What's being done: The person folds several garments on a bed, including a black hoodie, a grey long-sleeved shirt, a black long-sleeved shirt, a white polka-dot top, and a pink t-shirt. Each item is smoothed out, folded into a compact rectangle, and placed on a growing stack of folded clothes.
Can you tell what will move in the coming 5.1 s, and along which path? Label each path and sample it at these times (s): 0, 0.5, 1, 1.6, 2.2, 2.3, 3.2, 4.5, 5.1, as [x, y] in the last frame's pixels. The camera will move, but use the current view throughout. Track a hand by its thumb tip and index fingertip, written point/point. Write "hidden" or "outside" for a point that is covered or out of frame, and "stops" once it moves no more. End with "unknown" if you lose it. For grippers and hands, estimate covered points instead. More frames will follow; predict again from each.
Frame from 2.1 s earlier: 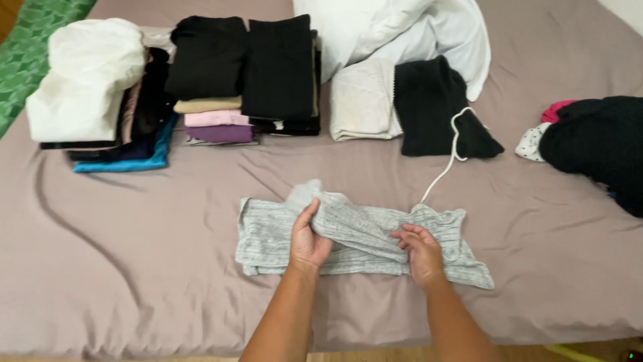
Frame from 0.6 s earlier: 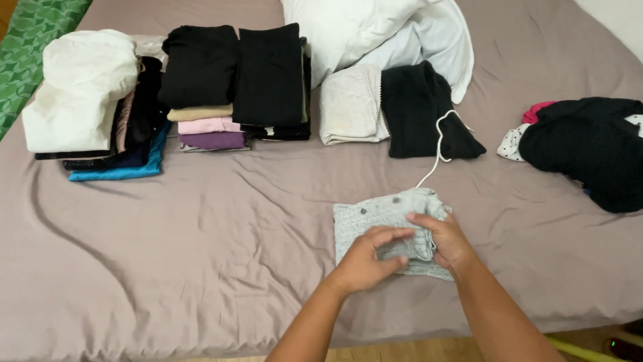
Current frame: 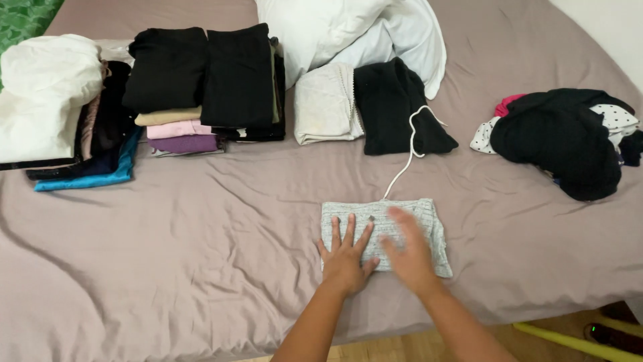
grey buttoned long-sleeved shirt: [382, 236] [386, 239] [430, 228] [503, 266] [513, 130] [495, 102] outside [429, 50] [405, 77]
left hand: [379, 263]/[371, 223] [344, 245]/[317, 235] [444, 264]/[456, 232] [438, 209]/[413, 213] [461, 100]/[455, 92] [444, 76]/[437, 65] outside [414, 56]/[398, 49] [405, 102]/[394, 78]
right hand: [383, 238]/[390, 214] [408, 253]/[429, 226] [458, 202]/[415, 221] [521, 248]/[486, 229] [528, 126]/[494, 115] [514, 99]/[488, 85] outside [436, 54]/[425, 49] [408, 105]/[407, 75]

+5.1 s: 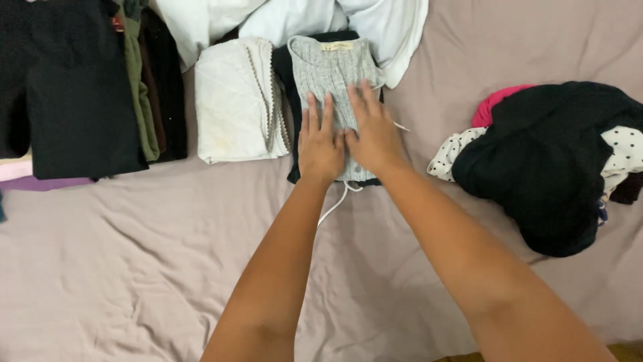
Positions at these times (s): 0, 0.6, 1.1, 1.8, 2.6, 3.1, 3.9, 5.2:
grey buttoned long-sleeved shirt: [339, 101] [370, 108] stops
black long-sleeved shirt: [537, 161] [537, 161] [537, 161] [537, 161] [525, 132] [524, 155] [402, 175] [198, 171]
left hand: [343, 130]/[327, 92] [379, 145]/[360, 97] [527, 175]/[539, 99] [588, 188]/[625, 109] [528, 221]/[518, 146] [478, 179]/[478, 173] [327, 254]/[336, 225] outside
right hand: [348, 134]/[351, 85] [422, 154]/[447, 107] [572, 189]/[631, 140] [583, 190]/[630, 153] [583, 168]/[592, 169] [547, 271]/[569, 265] outside/[621, 188] [292, 223]/[232, 195]

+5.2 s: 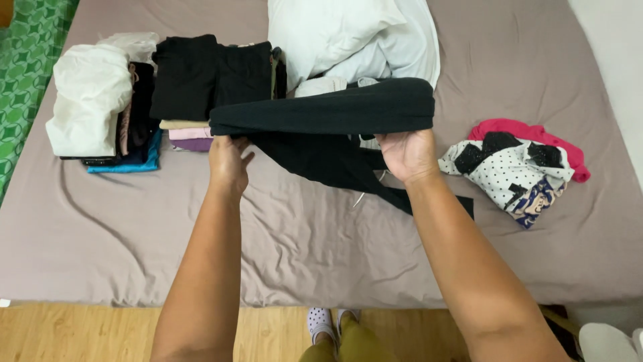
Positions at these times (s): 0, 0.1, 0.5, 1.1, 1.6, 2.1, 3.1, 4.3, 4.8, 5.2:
black long-sleeved shirt: [321, 131] [323, 127] [322, 109] [323, 138] [302, 158] [290, 149] [271, 139] [303, 195] [302, 202] [282, 215]
left hand: [220, 122]/[238, 124] [224, 116]/[238, 117] [227, 94]/[252, 92] [271, 142]/[273, 146] [250, 144]/[272, 146] [193, 118]/[228, 113] [210, 95]/[214, 86] [249, 257]/[248, 242] [237, 253]/[233, 246] [179, 235]/[167, 212]
right hand: [416, 102]/[396, 96] [419, 96]/[399, 91] [411, 83]/[380, 79] [390, 111]/[386, 103] [360, 125]/[367, 115] [375, 134]/[387, 126] [347, 133]/[339, 129] [361, 237]/[357, 212] [365, 246]/[364, 235] [369, 247]/[368, 238]

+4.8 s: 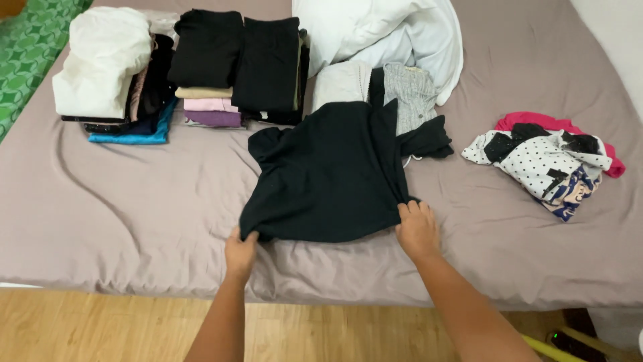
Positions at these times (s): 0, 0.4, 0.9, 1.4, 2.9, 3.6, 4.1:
black long-sleeved shirt: [332, 179] [317, 182] [314, 187] [317, 194] [326, 181] [314, 179] [316, 182]
left hand: [256, 235]/[251, 228] [209, 189]/[196, 165] [265, 243]/[247, 204] [279, 232]/[281, 227] [258, 191]/[263, 202] [194, 172]/[194, 158] [217, 215]/[232, 206]
right hand: [401, 224]/[400, 211] [405, 225]/[405, 215] [394, 236]/[386, 226] [416, 262]/[412, 257] [330, 239]/[328, 190] [336, 237]/[332, 193] [328, 240]/[328, 191]

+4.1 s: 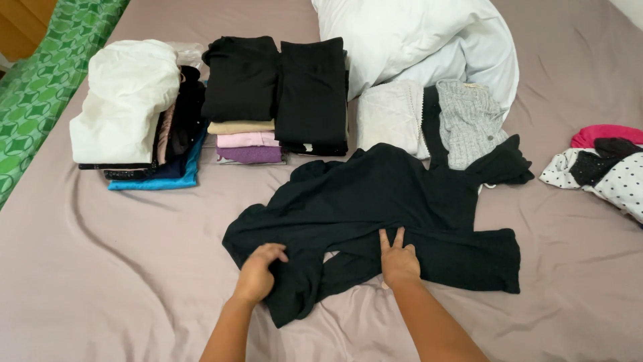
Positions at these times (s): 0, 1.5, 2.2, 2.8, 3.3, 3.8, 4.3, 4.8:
black long-sleeved shirt: [372, 219] [377, 211] [372, 208] [379, 212] [390, 232] stops
left hand: [258, 265]/[275, 253] [319, 251]/[282, 217] [321, 252]/[284, 218] [294, 253]/[295, 227] [305, 291]/[305, 273] [296, 259]/[277, 232] [334, 259]/[306, 219] [328, 261]/[302, 219]
right hand: [390, 288]/[384, 229] [377, 254]/[376, 249] [443, 160]/[449, 152] [493, 252]/[488, 242] [507, 278]/[506, 265] [391, 291]/[394, 242] [395, 269]/[411, 226] [442, 222]/[444, 204]

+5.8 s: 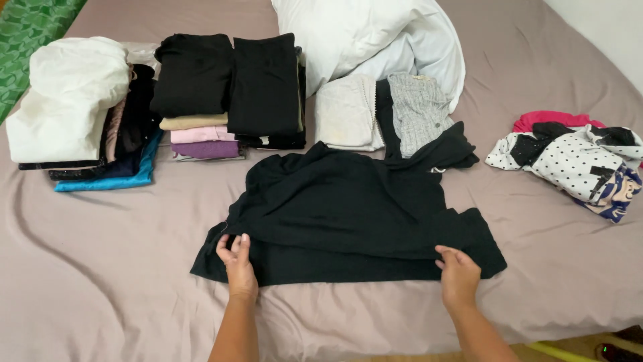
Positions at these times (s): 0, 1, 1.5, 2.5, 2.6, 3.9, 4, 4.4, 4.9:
black long-sleeved shirt: [347, 219] [340, 217] [347, 224] [353, 222] [354, 221] [349, 230] [348, 231] [346, 236] [348, 239]
left hand: [245, 237]/[230, 232] [247, 239]/[235, 223] [332, 242]/[296, 211] [313, 218]/[297, 209] [305, 198]/[296, 195] [266, 220]/[270, 214] [271, 264]/[273, 242] [279, 222]/[252, 204] [267, 221]/[244, 205]
right hand: [448, 250]/[440, 247] [419, 233]/[421, 216] [418, 192]/[421, 176] [406, 206]/[432, 178] [405, 208]/[431, 179] [440, 215]/[443, 215] [436, 222]/[439, 222] [375, 208]/[375, 192] [407, 215]/[437, 197]

